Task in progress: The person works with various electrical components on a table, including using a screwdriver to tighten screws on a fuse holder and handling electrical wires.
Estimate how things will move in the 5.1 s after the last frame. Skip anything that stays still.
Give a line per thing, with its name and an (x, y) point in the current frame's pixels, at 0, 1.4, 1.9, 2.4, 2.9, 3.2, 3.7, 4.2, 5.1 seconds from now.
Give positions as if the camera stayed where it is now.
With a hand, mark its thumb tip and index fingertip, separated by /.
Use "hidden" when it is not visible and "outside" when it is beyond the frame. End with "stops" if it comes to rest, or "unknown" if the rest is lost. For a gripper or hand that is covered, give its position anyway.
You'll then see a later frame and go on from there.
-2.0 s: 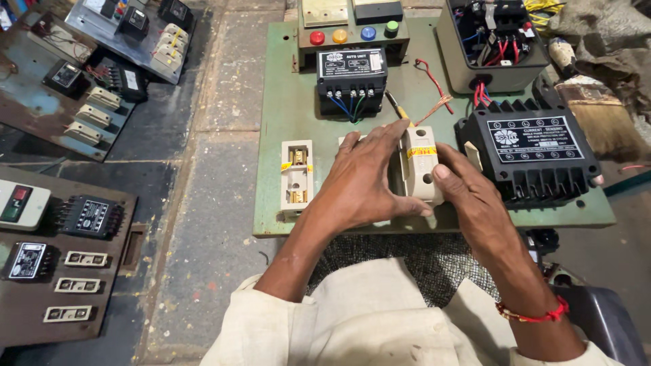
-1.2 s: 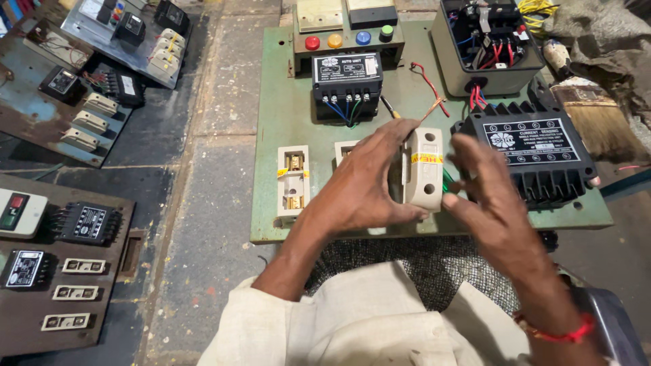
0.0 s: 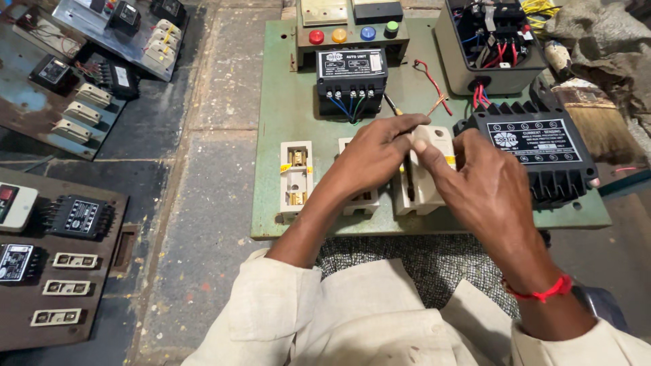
white porcelain fuse carrier with yellow label: (432, 166) (412, 164) (418, 172) (410, 183) (409, 182) (412, 183) (416, 174) (412, 184) (425, 180)
left hand: (408, 139)/(425, 119) (406, 137)/(424, 139) (385, 224)/(392, 170) (373, 226)/(383, 189) (371, 225)/(384, 186) (372, 227)/(380, 190) (373, 225)/(383, 187) (388, 249)/(381, 204) (438, 138)/(426, 125)
right hand: (421, 148)/(455, 162) (402, 166)/(418, 136) (397, 143)/(425, 135) (405, 133)/(409, 126) (404, 134)/(408, 130) (405, 133)/(411, 130) (404, 120)/(411, 135) (379, 144)/(399, 130) (486, 152)/(464, 138)

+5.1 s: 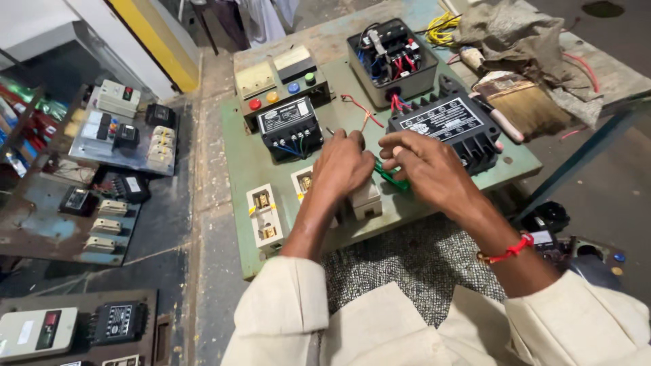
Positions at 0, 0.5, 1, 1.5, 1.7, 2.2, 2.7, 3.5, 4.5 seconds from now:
white porcelain fuse carrier with yellow label: (362, 187) (360, 187) (360, 156) stops
left hand: (368, 151)/(360, 143) (369, 144)/(355, 141) (376, 101)/(370, 69) (384, 149)/(390, 134) (368, 160)/(375, 145) (345, 187)/(347, 195) (386, 196)/(384, 177) (401, 197)/(401, 179) (387, 209)/(385, 200)
right hand: (398, 150)/(382, 144) (382, 147)/(376, 132) (384, 78)/(379, 83) (405, 143)/(399, 145) (410, 157)/(405, 160) (391, 176)/(390, 176) (373, 188)/(375, 178) (394, 163)/(397, 151) (406, 196)/(414, 179)

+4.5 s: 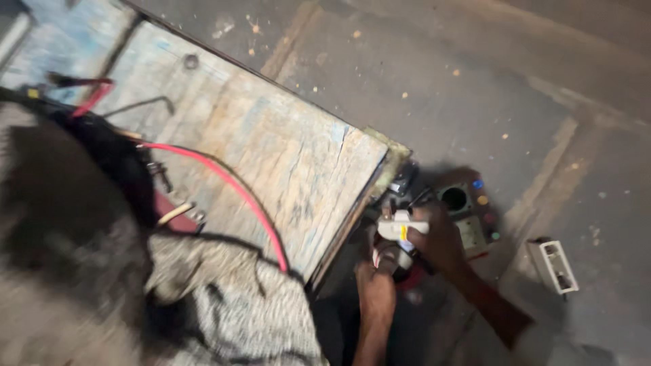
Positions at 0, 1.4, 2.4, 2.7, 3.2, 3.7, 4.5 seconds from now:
white porcelain fuse carrier with copper prongs: (401, 228) (328, 158) (364, 158) (377, 166) (375, 163) hidden hidden
short red wire with long stripped copper end: (373, 177) (373, 177) (427, 130) (444, 116) (397, 116) (400, 114) (379, 112)
left hand: (392, 254)/(388, 239) (328, 143)/(314, 113) (375, 142)/(358, 108) (385, 150)/(374, 129) (368, 150)/(364, 128) (386, 149)/(397, 128) (383, 142)/(392, 145)
right hand: (410, 231)/(419, 212) (422, 156)/(415, 144) (442, 144)/(432, 135) (475, 135)/(479, 134) (437, 140)/(437, 138) (423, 136)/(421, 129) (402, 123)/(397, 122)

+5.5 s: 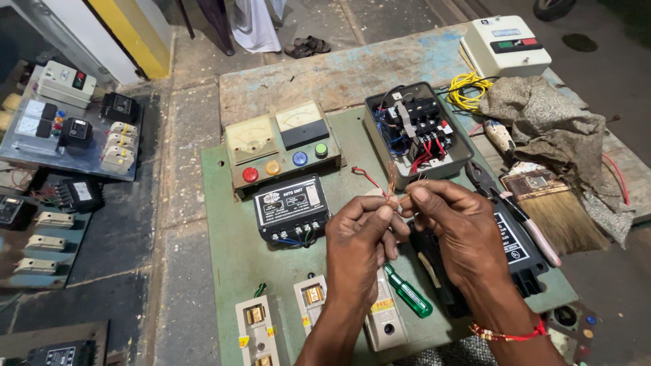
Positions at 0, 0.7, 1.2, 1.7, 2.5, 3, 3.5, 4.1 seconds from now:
short red wire with long stripped copper end: (394, 197) (392, 198) (391, 197) (382, 196) (396, 214) (407, 229) hidden hidden
thin copper fuse wire strand: hidden hidden hidden hidden hidden (415, 220) (516, 151) (449, 196)
left hand: (390, 210)/(397, 207) (388, 210)/(393, 204) (387, 211)/(392, 206) (379, 206)/(384, 206) (397, 221)/(402, 229) (393, 238)/(401, 232) (350, 234)/(353, 232) (378, 224)/(381, 204)
right hand: (421, 194)/(412, 187) (418, 199)/(412, 191) (412, 199)/(404, 192) (410, 199)/(403, 192) (411, 199)/(409, 200) (420, 207)/(418, 210) (527, 149)/(527, 150) (459, 188)/(460, 189)

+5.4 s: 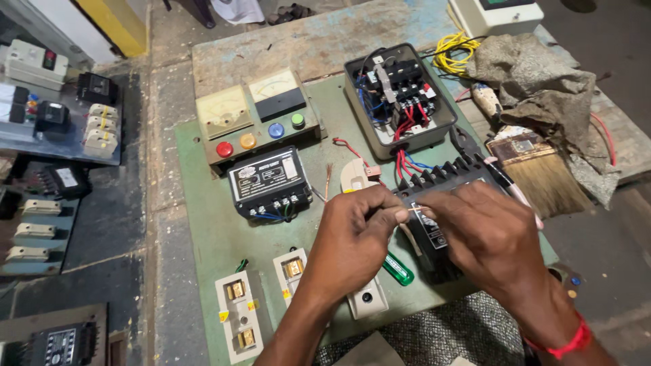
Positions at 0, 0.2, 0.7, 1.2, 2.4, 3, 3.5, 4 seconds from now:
thin copper fuse wire strand: (414, 208) (417, 210) (430, 225) (422, 219) (347, 231) (353, 227) stops
left hand: (400, 213)/(405, 224) (392, 216)/(401, 223) (403, 232)/(406, 232) (384, 224)/(392, 217) (322, 242)/(328, 236) (337, 238)/(344, 246) (333, 259)/(335, 233) (346, 237)/(353, 248)
right hand: (439, 211)/(424, 194) (439, 214)/(428, 201) (484, 217)/(459, 227) (475, 212)/(456, 223) (371, 229)/(364, 227) (370, 217)/(363, 213) (365, 221)/(363, 223) (365, 223)/(358, 224)

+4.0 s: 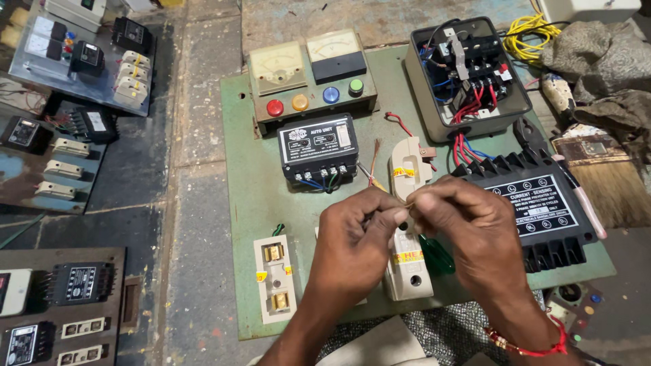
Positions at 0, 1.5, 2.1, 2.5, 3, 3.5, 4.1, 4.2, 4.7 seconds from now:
thin copper fuse wire strand: (410, 205) (444, 222) (453, 220) (446, 221) (448, 222) (446, 220) (452, 225) (449, 222) (462, 217)
left hand: (402, 211)/(407, 224) (427, 228)/(436, 225) (431, 226)/(438, 223) (430, 225)/(437, 222) (430, 226)/(436, 225) (428, 224)/(431, 225) (433, 226)/(438, 228) (436, 227)/(441, 229) (413, 231)/(423, 231)
right hand: (423, 200)/(413, 200) (463, 231)/(446, 241) (498, 217)/(454, 253) (481, 229)/(462, 226) (463, 245)/(483, 216) (444, 253)/(478, 214) (494, 225)/(469, 238) (478, 235)/(471, 240) (533, 210)/(524, 239)

